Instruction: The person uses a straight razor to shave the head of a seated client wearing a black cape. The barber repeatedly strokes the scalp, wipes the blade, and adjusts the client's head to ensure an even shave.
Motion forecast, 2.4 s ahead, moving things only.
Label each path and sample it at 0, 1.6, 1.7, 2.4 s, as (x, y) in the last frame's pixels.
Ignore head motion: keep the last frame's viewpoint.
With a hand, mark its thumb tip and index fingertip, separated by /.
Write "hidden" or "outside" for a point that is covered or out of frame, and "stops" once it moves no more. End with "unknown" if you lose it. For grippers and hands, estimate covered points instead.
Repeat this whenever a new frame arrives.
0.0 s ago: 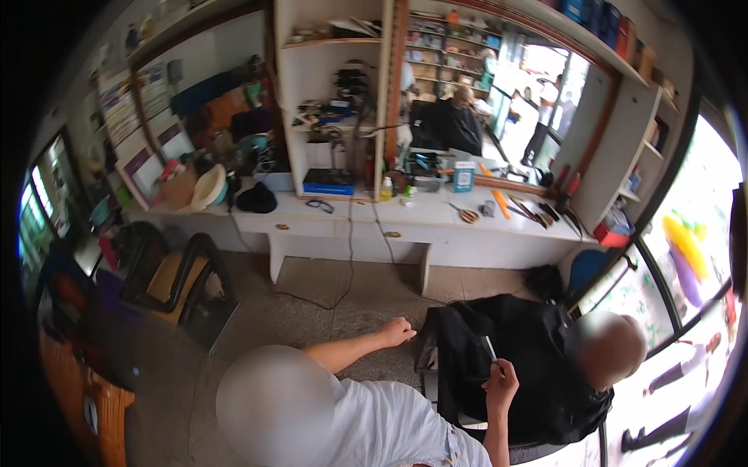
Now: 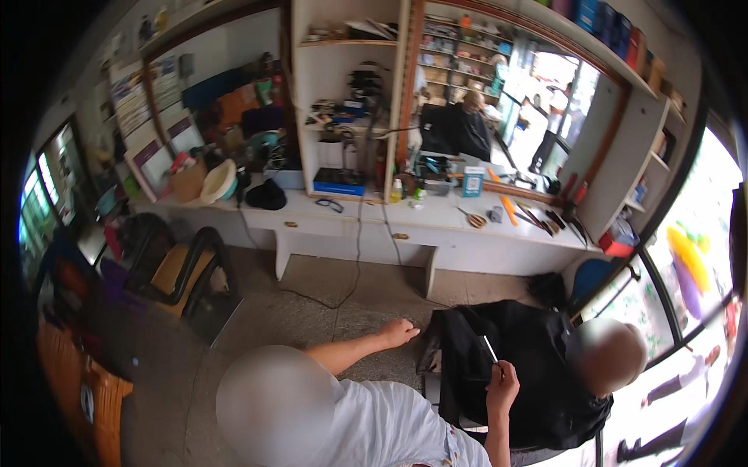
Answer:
straight razor: (491, 353) (591, 425) (591, 423) (589, 402)
left hand: (416, 333)/(409, 333) (584, 343)/(597, 329) (590, 345)/(605, 330) (612, 354)/(639, 344)
right hand: (498, 366)/(499, 365) (583, 429)/(585, 425) (583, 427)/(585, 423) (585, 388)/(588, 389)

